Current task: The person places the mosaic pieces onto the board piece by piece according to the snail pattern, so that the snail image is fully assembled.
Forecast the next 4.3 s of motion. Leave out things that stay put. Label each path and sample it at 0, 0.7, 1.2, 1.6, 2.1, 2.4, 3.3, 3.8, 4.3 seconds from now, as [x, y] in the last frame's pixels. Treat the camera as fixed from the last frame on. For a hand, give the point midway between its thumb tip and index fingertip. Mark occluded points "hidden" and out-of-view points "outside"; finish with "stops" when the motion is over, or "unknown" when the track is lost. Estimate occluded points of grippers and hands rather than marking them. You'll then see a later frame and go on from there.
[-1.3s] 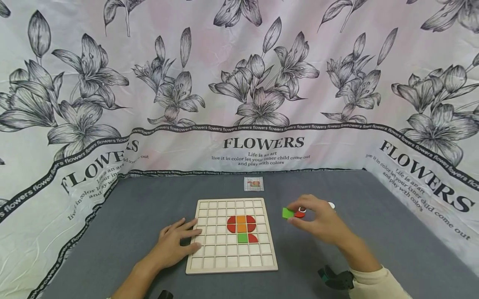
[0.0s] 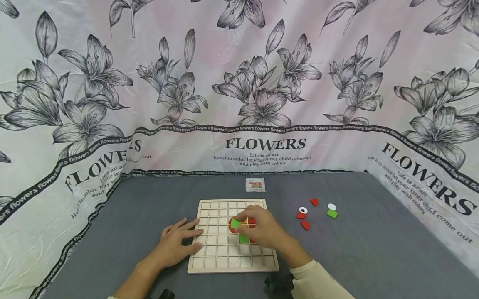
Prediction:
green square tile: [236, 223] [233, 237] stops
right hand: [240, 225] [236, 236] [237, 237] [243, 227] [260, 218] [276, 216] [308, 213] [307, 227] [304, 221]

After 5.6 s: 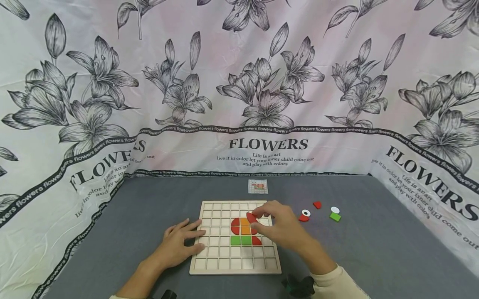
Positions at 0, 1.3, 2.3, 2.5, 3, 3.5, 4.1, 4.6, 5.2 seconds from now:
red quarter-circle tile: [251, 218] [225, 236] [224, 239] stops
green square tile: [335, 217] [335, 217] [335, 217] [335, 217] [335, 217] hidden hidden [334, 216] [327, 210]
right hand: [255, 220] [229, 237] [232, 232] [240, 224] [270, 208] [300, 202] [331, 203] [334, 213] [329, 210]

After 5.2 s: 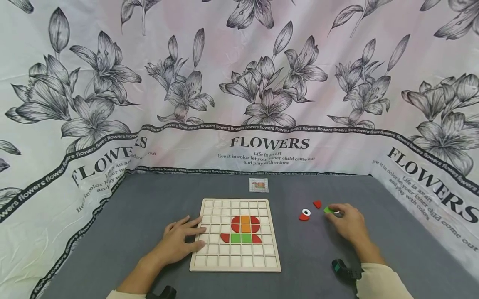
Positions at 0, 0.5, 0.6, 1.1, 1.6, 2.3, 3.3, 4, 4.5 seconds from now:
green square tile: [328, 210] [308, 203] [304, 201] [277, 199] [247, 204] [227, 217] [226, 226] stops
right hand: [330, 209] [309, 203] [305, 202] [278, 200] [248, 204] [228, 216] [228, 225] [228, 225] [233, 217]

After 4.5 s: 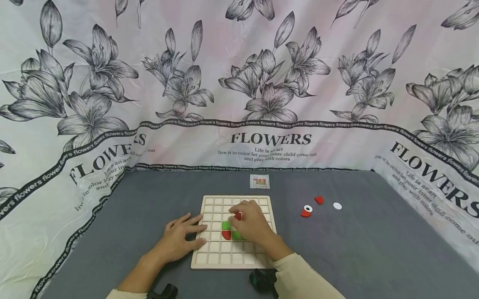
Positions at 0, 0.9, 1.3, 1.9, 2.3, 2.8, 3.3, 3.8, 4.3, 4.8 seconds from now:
red quarter-circle tile: [306, 214] [306, 214] [306, 214] [308, 213] [310, 212] [304, 212] [302, 212] [297, 203] [279, 193] [249, 195]
right hand: [234, 214] [289, 188] [306, 191] [306, 204] [307, 206] [305, 213] [303, 214] [297, 205] [279, 194] [249, 196]

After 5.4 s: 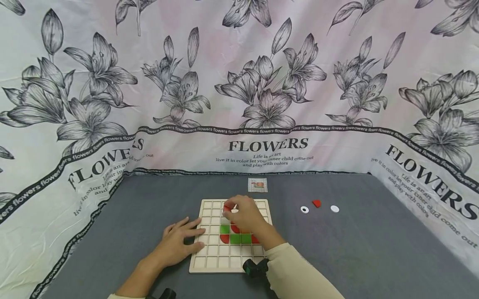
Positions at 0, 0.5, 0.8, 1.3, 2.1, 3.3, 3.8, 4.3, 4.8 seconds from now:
red quarter-circle tile: [227, 208] [225, 216] stops
right hand: [227, 209] [225, 216] [226, 216] [224, 218] [224, 219] [275, 184] [304, 178] [317, 183] [320, 196]

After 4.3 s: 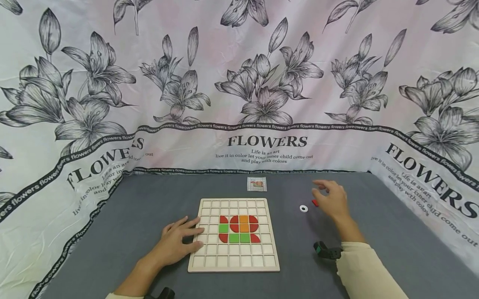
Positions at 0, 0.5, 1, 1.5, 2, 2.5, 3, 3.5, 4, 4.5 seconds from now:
red quarter-circle tile: [315, 203] [315, 202] [311, 205] [311, 203] [305, 194] [296, 204] [290, 213] [285, 209] [264, 199] [235, 200]
right hand: [316, 185] [319, 197] [314, 201] [313, 204] [306, 196] [296, 206] [291, 211] [288, 210] [267, 201] [238, 201]

